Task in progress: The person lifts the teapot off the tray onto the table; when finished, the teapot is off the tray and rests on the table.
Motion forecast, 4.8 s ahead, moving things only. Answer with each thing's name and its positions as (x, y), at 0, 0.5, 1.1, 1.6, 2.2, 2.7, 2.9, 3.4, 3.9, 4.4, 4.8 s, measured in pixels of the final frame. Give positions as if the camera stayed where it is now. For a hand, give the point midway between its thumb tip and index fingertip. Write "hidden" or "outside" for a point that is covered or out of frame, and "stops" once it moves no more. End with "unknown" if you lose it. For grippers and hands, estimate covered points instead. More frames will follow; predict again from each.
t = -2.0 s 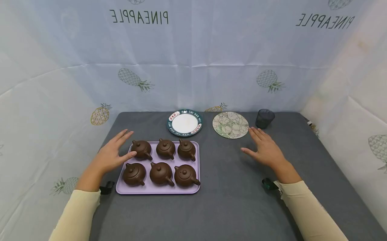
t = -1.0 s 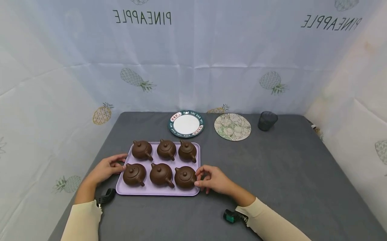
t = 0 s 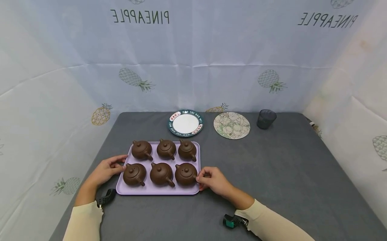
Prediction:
brown clay teapot: (186, 175) (202, 159) (214, 148) (212, 146) stops
brown clay teapot: (187, 151) (187, 151) (187, 151) (187, 151) (187, 151) (187, 151) (187, 151) (187, 150) (189, 146) (207, 133) (226, 132)
right hand: (197, 182) (214, 167) (223, 155) (221, 153) (222, 151) (199, 158) (194, 158) (193, 159) (197, 155) (216, 143) (235, 142)

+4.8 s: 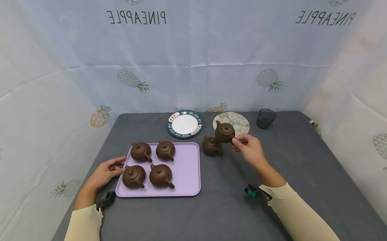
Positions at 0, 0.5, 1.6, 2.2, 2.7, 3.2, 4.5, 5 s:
brown clay teapot: (225, 133) (237, 141) (236, 144) stops
brown clay teapot: (166, 151) (166, 151) (166, 151) (166, 151) (166, 151) (166, 151) (172, 144) (189, 134)
right hand: (234, 142) (247, 150) (245, 153) (235, 142) (195, 145) (174, 155) (178, 153) (197, 141)

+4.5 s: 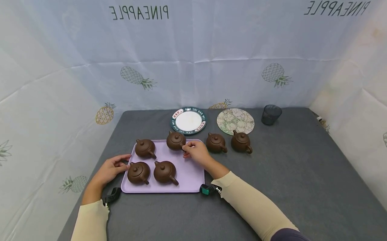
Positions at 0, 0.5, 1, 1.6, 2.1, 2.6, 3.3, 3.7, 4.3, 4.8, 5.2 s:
brown clay teapot: (176, 141) (192, 131) (215, 127) (242, 128) (262, 134) (267, 138) stops
right hand: (182, 150) (201, 138) (226, 134) (255, 135) (276, 142) (280, 146) (279, 148) (282, 145) (252, 140) (203, 161) (176, 177)

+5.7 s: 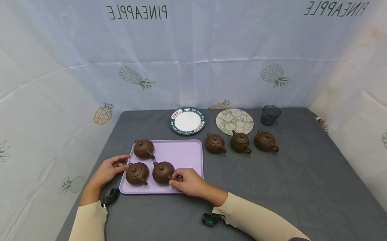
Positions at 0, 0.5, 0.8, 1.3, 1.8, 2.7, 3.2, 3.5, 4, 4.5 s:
brown clay teapot: (163, 172) (163, 172) (174, 167) (197, 163) (214, 165) stops
right hand: (170, 185) (174, 184) (183, 180) (208, 177) (224, 178) (225, 178) (228, 171) (221, 165) (171, 168) (149, 158)

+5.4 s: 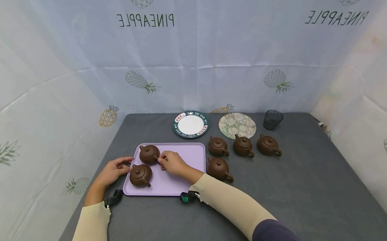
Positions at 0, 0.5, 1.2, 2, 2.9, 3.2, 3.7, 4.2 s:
brown clay teapot: (149, 155) (163, 151) (197, 150) (240, 157) (244, 167) stops
right hand: (157, 162) (172, 160) (211, 161) (254, 172) (259, 180) (259, 180) (259, 167) (206, 173)

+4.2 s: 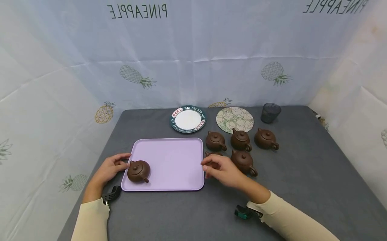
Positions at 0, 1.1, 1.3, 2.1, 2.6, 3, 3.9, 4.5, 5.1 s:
brown clay teapot: (138, 171) (138, 171) (139, 170) (145, 164) (176, 157) (196, 150) (251, 147) (266, 156) (270, 162)
right hand: (202, 168) (142, 182) (143, 180) (153, 172) (187, 164) (209, 157) (270, 155) (283, 166) (286, 170)

